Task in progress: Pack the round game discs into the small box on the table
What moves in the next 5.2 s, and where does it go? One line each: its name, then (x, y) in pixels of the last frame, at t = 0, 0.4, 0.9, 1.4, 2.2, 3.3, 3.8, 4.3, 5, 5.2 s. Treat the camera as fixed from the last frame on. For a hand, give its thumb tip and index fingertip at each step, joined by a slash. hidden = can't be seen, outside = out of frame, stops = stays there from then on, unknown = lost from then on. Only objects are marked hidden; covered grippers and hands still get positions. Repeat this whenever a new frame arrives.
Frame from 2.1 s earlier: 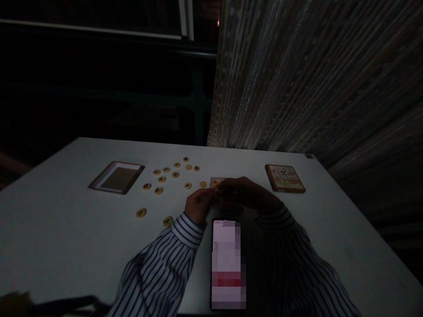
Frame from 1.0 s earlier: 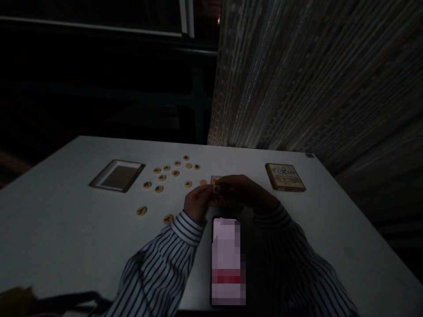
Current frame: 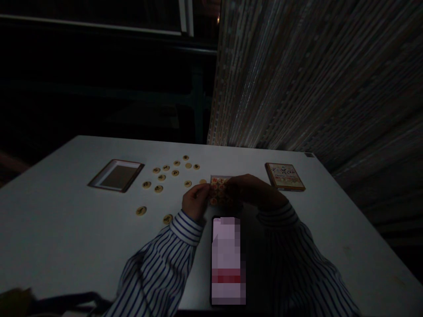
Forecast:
right hand: (229, 194)/(226, 191) (231, 199)/(230, 197) (230, 199)/(224, 196) (230, 199)/(225, 196) (231, 200)/(227, 197) (235, 199)/(231, 194) (233, 198)/(229, 193) (227, 201)/(228, 199) (237, 187)/(233, 184) (235, 179)/(231, 176)

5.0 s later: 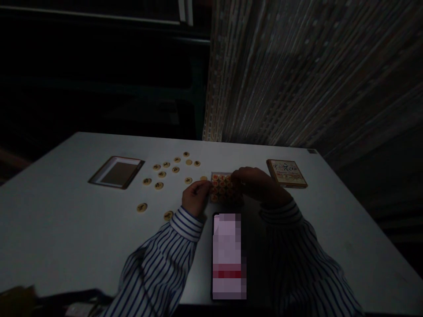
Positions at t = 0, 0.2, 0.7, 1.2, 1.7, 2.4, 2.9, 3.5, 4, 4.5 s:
round yellow game disc: (188, 180) (188, 180) (188, 180) (188, 180) (188, 180) (189, 181) (187, 177) (188, 170) (205, 178) (211, 184)
left hand: (209, 184)/(209, 183) (215, 188)/(215, 186) (212, 186)/(213, 184) (201, 178)/(200, 178) (184, 156)/(183, 155) (190, 184)/(189, 176) (189, 180)/(189, 175) (193, 173)/(189, 168) (213, 181)/(205, 175) (218, 189)/(210, 183)
right hand: (238, 183)/(234, 181) (236, 176)/(232, 173) (231, 158)/(226, 154) (223, 162)/(218, 158) (229, 161)/(223, 157) (225, 165)/(220, 162) (225, 167)/(220, 163) (227, 165)/(221, 161) (231, 164)/(225, 159) (229, 167)/(223, 162)

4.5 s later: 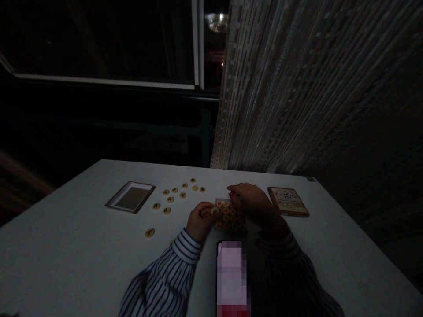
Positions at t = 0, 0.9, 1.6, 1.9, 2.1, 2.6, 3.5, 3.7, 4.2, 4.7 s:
round yellow game disc: (215, 210) (224, 217) (224, 219) (225, 218) (226, 217) (227, 218) (226, 218) (226, 219) hidden hidden
left hand: (222, 215)/(214, 209) (224, 218)/(219, 216) (223, 219)/(223, 217) (223, 217)/(225, 216) (221, 217)/(226, 216) (225, 220)/(225, 215) stops
right hand: (231, 194)/(226, 189) (233, 223)/(227, 220) (230, 225)/(222, 220) (229, 225)/(223, 219) (229, 223)/(225, 218) (229, 222)/(226, 215) (228, 223)/(225, 217) stops

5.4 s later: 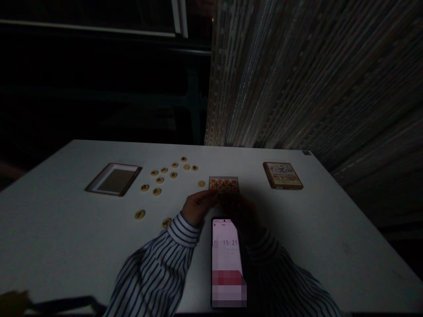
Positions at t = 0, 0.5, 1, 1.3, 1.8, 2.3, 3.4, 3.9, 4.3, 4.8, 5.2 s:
left hand: (218, 198)/(218, 191) (219, 198)/(218, 193) (218, 196)/(219, 193) (217, 197)/(219, 193) (216, 196)/(218, 194) (208, 193)/(210, 191) stops

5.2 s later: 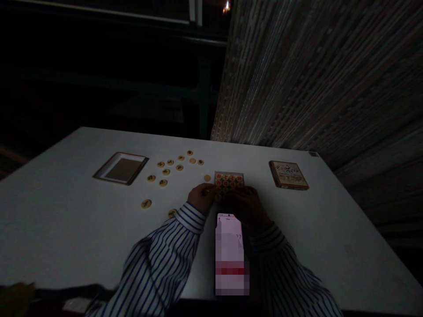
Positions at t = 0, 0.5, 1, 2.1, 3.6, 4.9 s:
left hand: (215, 189)/(215, 188) (215, 189)/(216, 188) (216, 189)/(215, 188) (214, 194)/(217, 187) (159, 155)/(162, 153) (174, 152)/(179, 149)
right hand: (228, 202)/(225, 198) (229, 200)/(225, 197) (229, 199)/(227, 198) (243, 189)/(241, 183) (210, 173)/(208, 168) (182, 159)/(186, 159)

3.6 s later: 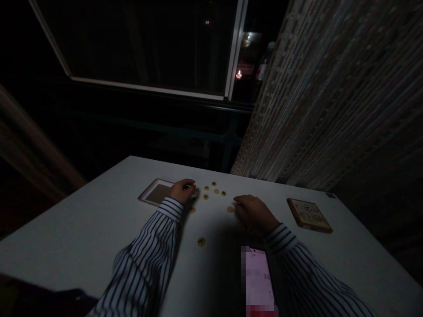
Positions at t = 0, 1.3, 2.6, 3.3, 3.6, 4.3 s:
round yellow game disc: (206, 188) (207, 188) (208, 181) (214, 178) (218, 178) (229, 182)
left hand: (195, 185)/(195, 183) (202, 183)/(205, 180) (201, 179)/(206, 174) (205, 176)/(211, 169) (209, 179)/(215, 170) (219, 185)/(223, 177)
right hand: (237, 205)/(234, 200) (208, 190)/(210, 189) (207, 181)/(208, 180) (215, 181)/(214, 178) (219, 182)/(217, 178) (230, 188)/(228, 181)

